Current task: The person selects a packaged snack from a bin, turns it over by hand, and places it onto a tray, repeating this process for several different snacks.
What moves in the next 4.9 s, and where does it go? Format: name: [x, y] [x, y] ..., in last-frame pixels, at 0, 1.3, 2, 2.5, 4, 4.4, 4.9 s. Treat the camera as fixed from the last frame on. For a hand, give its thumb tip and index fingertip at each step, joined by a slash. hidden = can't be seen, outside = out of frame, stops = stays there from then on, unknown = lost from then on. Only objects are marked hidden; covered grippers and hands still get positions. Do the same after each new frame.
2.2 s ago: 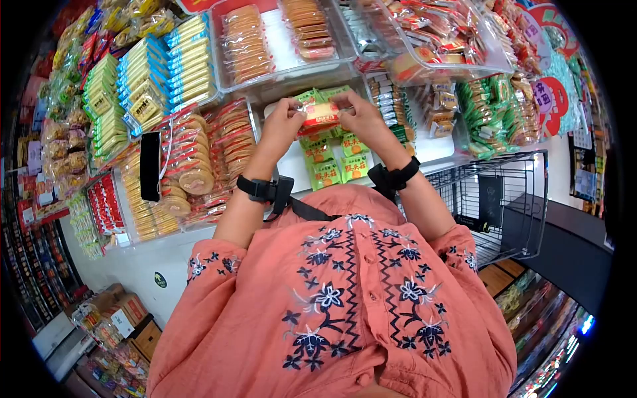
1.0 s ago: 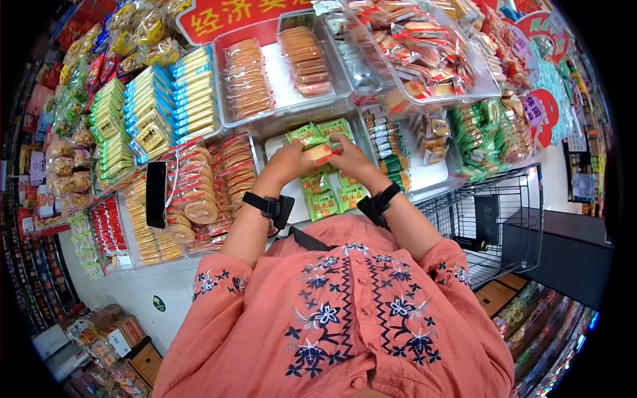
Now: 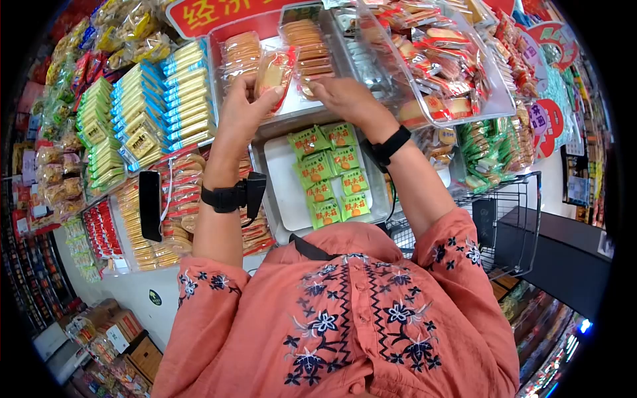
red-edged wrapped biscuit packets: [275, 76] [307, 85] [318, 81] [327, 86] [330, 91] [326, 96] [326, 96]
left hand: [280, 88]/[265, 81] [296, 97]/[293, 78] [310, 87]/[305, 70] [315, 91]/[308, 69] [320, 92]/[308, 70] [321, 93]/[309, 71] [317, 97]/[306, 75]
right hand: [313, 86]/[319, 90] [318, 64]/[316, 77] [323, 84]/[326, 86] [345, 113]/[346, 106] unknown

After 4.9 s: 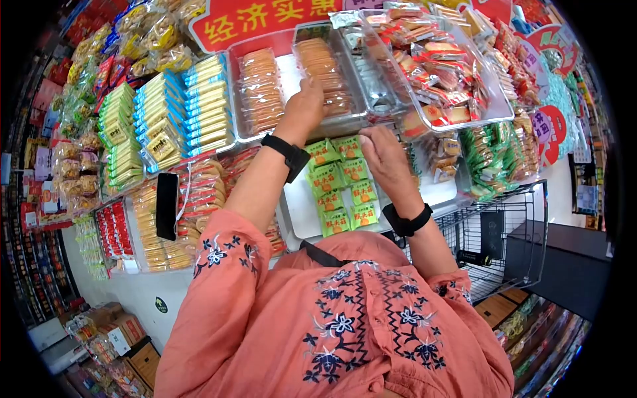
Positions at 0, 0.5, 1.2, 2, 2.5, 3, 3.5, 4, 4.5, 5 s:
red-edged wrapped biscuit packet: hidden [460, 52] [447, 51] [408, 135] [352, 155] [353, 152] [357, 156] [344, 156] [345, 158] [344, 166]
left hand: [328, 110]/[318, 89] [323, 107]/[313, 89] [341, 146]/[329, 129] [332, 144]/[343, 144] [331, 155]/[339, 150] [329, 149]/[336, 146] [333, 148]/[340, 148] [328, 151]/[329, 150] [332, 154]/[333, 155] [313, 141]/[334, 166]
right hand: [364, 141]/[365, 137] [422, 127]/[419, 115] [465, 57]/[457, 47] [435, 123]/[429, 99] [379, 140]/[375, 123] [383, 141]/[378, 136] [385, 149]/[383, 144] [382, 158]/[379, 154] [380, 169]/[375, 153] [362, 161]/[358, 168]

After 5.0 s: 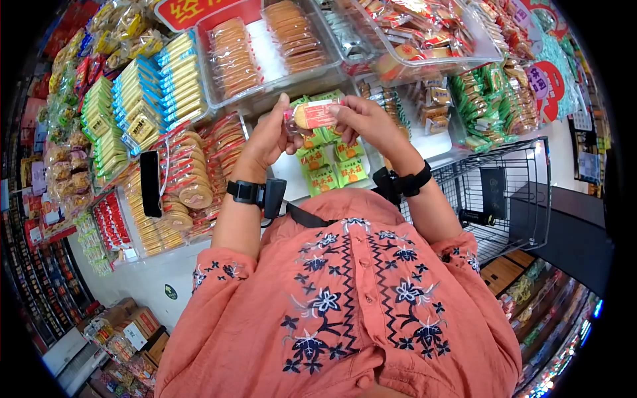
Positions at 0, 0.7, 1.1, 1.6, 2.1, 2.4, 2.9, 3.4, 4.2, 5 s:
left hand: [283, 95]/[308, 119] [282, 96]/[307, 120] [287, 102]/[305, 117] [286, 103]/[305, 119] [283, 100]/[304, 125] [279, 101]/[305, 121] [277, 101]/[304, 117] [277, 99]/[304, 117] [278, 98]/[302, 114] [288, 107]/[306, 116]
right hand: [334, 108]/[333, 117] [333, 108]/[330, 112] [333, 115]/[328, 108] [330, 116]/[328, 109] [330, 111]/[330, 110] [329, 111]/[331, 110] [328, 111]/[331, 110] [326, 108]/[331, 111] [327, 106]/[332, 109] [333, 116]/[329, 104]

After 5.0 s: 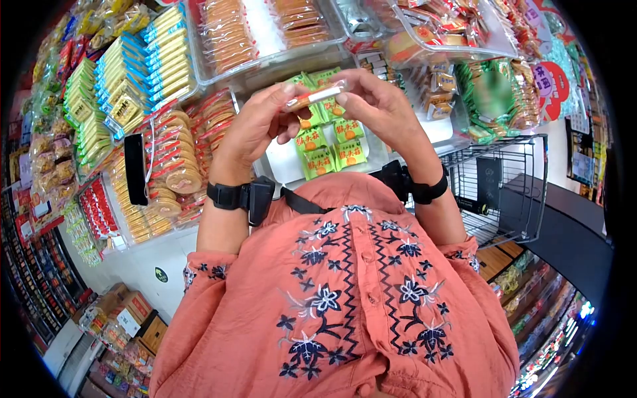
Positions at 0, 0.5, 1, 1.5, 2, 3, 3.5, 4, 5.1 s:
red-edged wrapped biscuit packet: [315, 98] [309, 111] [314, 117] stops
red-edged wrapped biscuit packet: hidden outside outside outside outside [329, 84] [320, 90] [313, 92] [315, 104]
left hand: [289, 84]/[308, 94] [300, 109]/[295, 104] [295, 106]/[287, 96] [285, 109]/[279, 101] [288, 112]/[282, 105] [294, 87]/[303, 63] [284, 86]/[290, 73] [279, 88]/[285, 75] [306, 110]/[300, 96]
right hand: [340, 96]/[335, 83] [412, 91]/[403, 88] [459, 8]/outside [441, 2]/outside [452, 2]/outside [377, 71]/[343, 88] [364, 70]/[332, 104] [353, 72]/[326, 106] [328, 101]/[321, 91]

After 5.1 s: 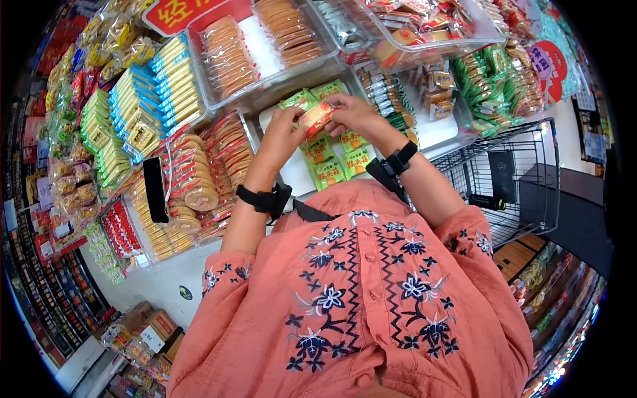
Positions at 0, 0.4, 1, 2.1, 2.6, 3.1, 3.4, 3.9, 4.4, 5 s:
red-edged wrapped biscuit packet: hidden hidden hidden [395, 17] [311, 77] [303, 88] [302, 94] [305, 91] stops
left hand: [308, 124]/[302, 112] [303, 125]/[297, 118] [287, 114]/[280, 103] [284, 98]/[288, 84] [277, 106]/[282, 84] [263, 104]/[274, 89] [262, 105]/[272, 92] [269, 102]/[277, 91] stops
right hand: [329, 114]/[322, 104] [324, 123]/[322, 111] outside outside/[422, 1] [344, 43]/[344, 62] [333, 61]/[335, 80] [330, 69]/[331, 88] [335, 67]/[331, 87] [338, 66]/[331, 84] [337, 72]/[328, 81]

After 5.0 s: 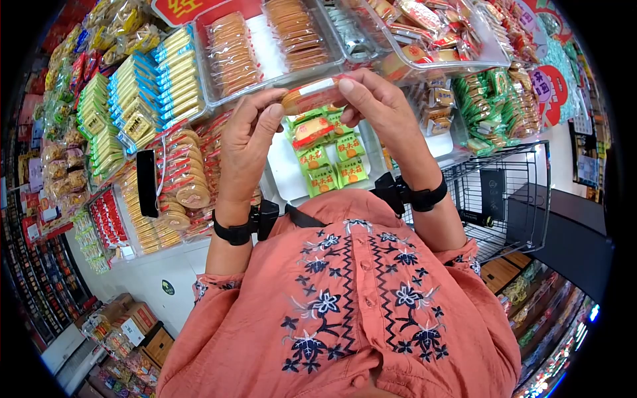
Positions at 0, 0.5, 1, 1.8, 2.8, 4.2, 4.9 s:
red-edged wrapped biscuit packet: [314, 136] [314, 136] [314, 136] [313, 135] [312, 135] [268, 95] [287, 63]
red-edged wrapped biscuit packet: [312, 129] [312, 129] [312, 129] [313, 131] [311, 129] [264, 89] [285, 57]
red-edged wrapped biscuit packet: [313, 96] [316, 103] [314, 126] [312, 127] [311, 123] [261, 85] [285, 54]
left hand: [279, 108]/[284, 95] [290, 110]/[296, 100] [308, 126]/[302, 123] [309, 141]/[300, 124] [303, 146]/[297, 123] [264, 112]/[247, 92] [278, 70]/[274, 47]
right hand: [346, 83]/[335, 91] [341, 89]/[327, 88] [327, 124]/[322, 104] [324, 130]/[327, 111] [328, 133]/[323, 114] [294, 49]/[297, 54] [298, 31]/[299, 45]

